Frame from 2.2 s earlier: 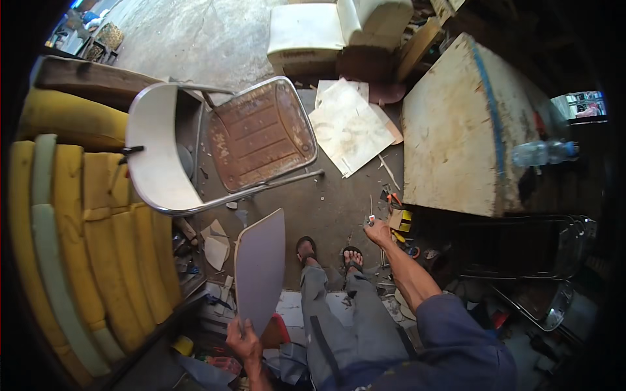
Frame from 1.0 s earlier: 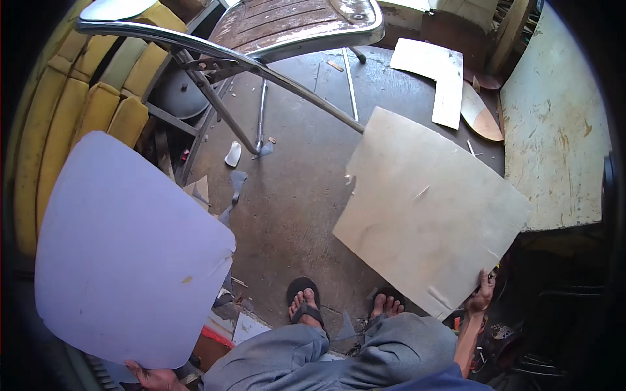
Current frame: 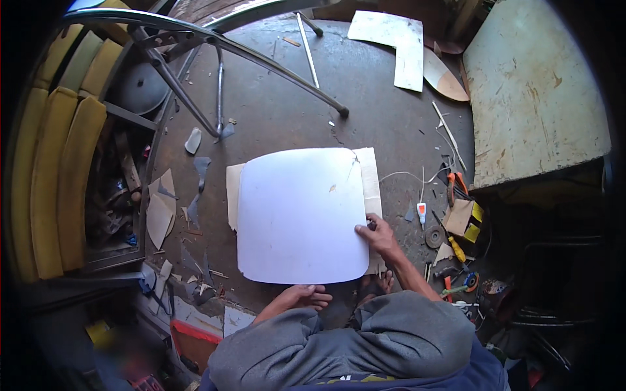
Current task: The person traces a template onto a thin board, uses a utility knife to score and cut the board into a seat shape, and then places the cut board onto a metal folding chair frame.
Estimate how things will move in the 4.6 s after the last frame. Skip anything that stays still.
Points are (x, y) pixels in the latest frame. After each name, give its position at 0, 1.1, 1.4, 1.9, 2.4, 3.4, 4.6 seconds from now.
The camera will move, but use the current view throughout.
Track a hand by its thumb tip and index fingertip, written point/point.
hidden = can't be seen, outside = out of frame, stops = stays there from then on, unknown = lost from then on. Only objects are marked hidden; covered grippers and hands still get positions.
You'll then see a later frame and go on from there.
lavender seat template: (301, 215) (311, 183) (317, 198) (319, 201) (316, 188) stops
small dark marker: (372, 224) (382, 195) (389, 208) (394, 210) stops
left hand: (315, 289)/(323, 290) (269, 228)/(253, 224) (256, 228)/(254, 229) (254, 229)/(251, 228) (258, 200)/(252, 196) (260, 191)/(251, 185) (261, 211)/(253, 203)
right hand: (357, 227)/(360, 217) (370, 202)/(381, 189) (374, 213)/(385, 210) (384, 214)/(394, 204) (382, 212)/(392, 211) (380, 211)/(389, 207) (382, 215)/(388, 203)

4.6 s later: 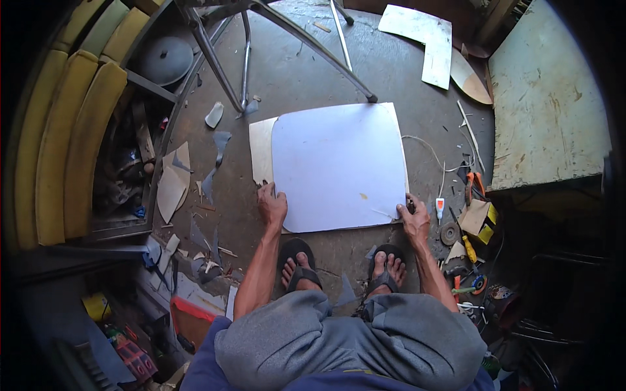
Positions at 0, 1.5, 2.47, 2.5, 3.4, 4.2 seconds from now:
small dark marker: (411, 205) (406, 221) (397, 223) (398, 223) (434, 200) (385, 106)
left hand: (278, 192)/(271, 183) (324, 120)/(317, 105) (323, 120)/(318, 110) (323, 121)/(318, 110) (356, 195)/(373, 152) (357, 198)/(375, 155)
right hand: (400, 206)/(407, 195) (396, 227)/(408, 205) (384, 231)/(407, 206) (384, 231)/(408, 206) (426, 193)/(426, 195) (382, 101)/(381, 103)

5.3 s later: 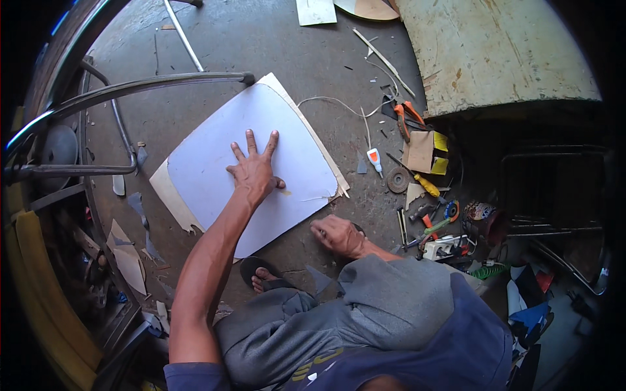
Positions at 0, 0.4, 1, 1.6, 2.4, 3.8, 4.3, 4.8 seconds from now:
small dark marker: (322, 234) (233, 152) hidden hidden (164, 158) hidden (397, 187) hidden
left hand: (282, 188)/(278, 133) (275, 162)/(267, 136) (283, 136)/(261, 131) (285, 146)/(255, 136) unknown
right hand: (320, 228)/(319, 223) (240, 154)/(235, 147) (240, 257)/(238, 252) (215, 244)/(216, 238) (160, 160)/(169, 155) (249, 103)/(251, 100) (391, 198)/(402, 183) (343, 182)/(347, 165)

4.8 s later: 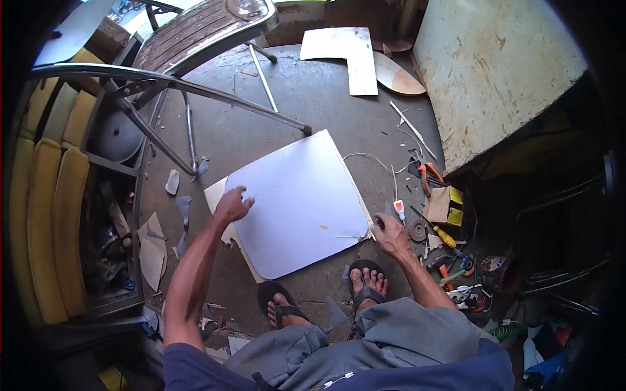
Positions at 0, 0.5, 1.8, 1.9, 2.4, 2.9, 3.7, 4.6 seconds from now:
lavender seat template: (296, 205) (297, 210) (192, 284) stops
thin beige board: (290, 203) (290, 203) (297, 206) (302, 209) (304, 210) (301, 206) stops
utility knife: hidden hidden (419, 281) (414, 278) (374, 177) (346, 145) (346, 147) (353, 150)
left hand: (253, 202)/(243, 191) (239, 234)/(241, 239) (280, 166)/(264, 153) (296, 170)/(278, 156) (309, 173)/(288, 154) (315, 177)/(306, 154) unknown
right hand: (374, 228)/(378, 215) (359, 231)/(364, 225) (420, 281)/(415, 278) (426, 271)/(415, 270) (370, 179)/(375, 178) (349, 149)/(356, 149) (350, 151)/(357, 147) (357, 153)/(363, 152)

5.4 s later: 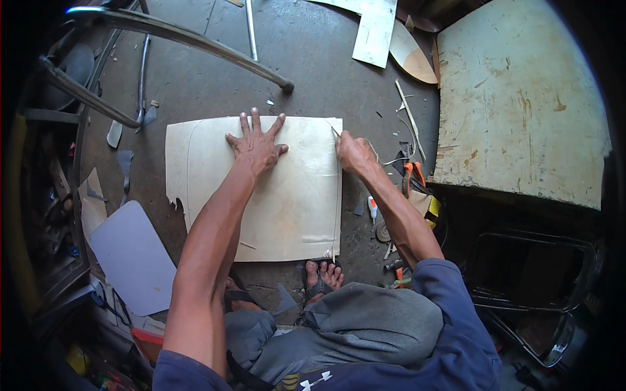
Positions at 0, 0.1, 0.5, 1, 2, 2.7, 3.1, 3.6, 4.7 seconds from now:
utility knife: (335, 134) (337, 136) (339, 145) (339, 157) (341, 165) (342, 173) (347, 190) (355, 186) (358, 216)
right hand: (338, 139)/(346, 143) (339, 141)/(346, 145) (340, 151)/(346, 154) (340, 168)/(345, 171) (342, 174)/(347, 178) (343, 188)/(348, 193) (347, 201)/(353, 205) (358, 196)/(364, 198) (353, 222)/(358, 228)

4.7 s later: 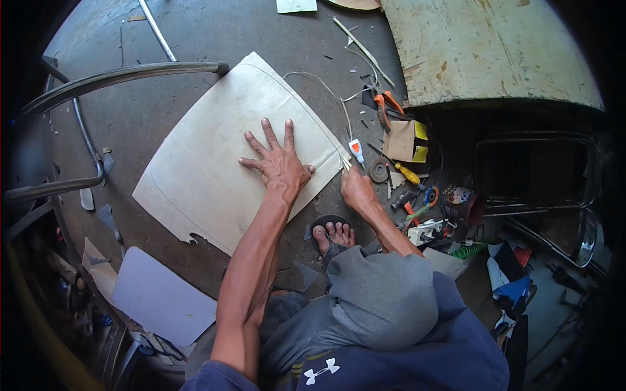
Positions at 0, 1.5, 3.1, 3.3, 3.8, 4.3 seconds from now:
thin beige board: (240, 154) (240, 154) (357, 294) (325, 276) (311, 282) (276, 259)
utility knife: (346, 165) (405, 187) stops
narrow board offcut strip: hidden hidden (413, 147) (362, 126) (346, 99) (356, 171)
left hand: (311, 171)/(288, 123) (294, 170)/(284, 138) (384, 177)/(324, 179) (334, 155)/(265, 160) (293, 179)/(243, 171) (184, 136)/(170, 160)
right hand: (344, 173)/(352, 177) (318, 122)/(326, 113) (425, 132)/(392, 148) (392, 158)/(366, 158) (360, 129)/(335, 137) (364, 185)/(343, 184)

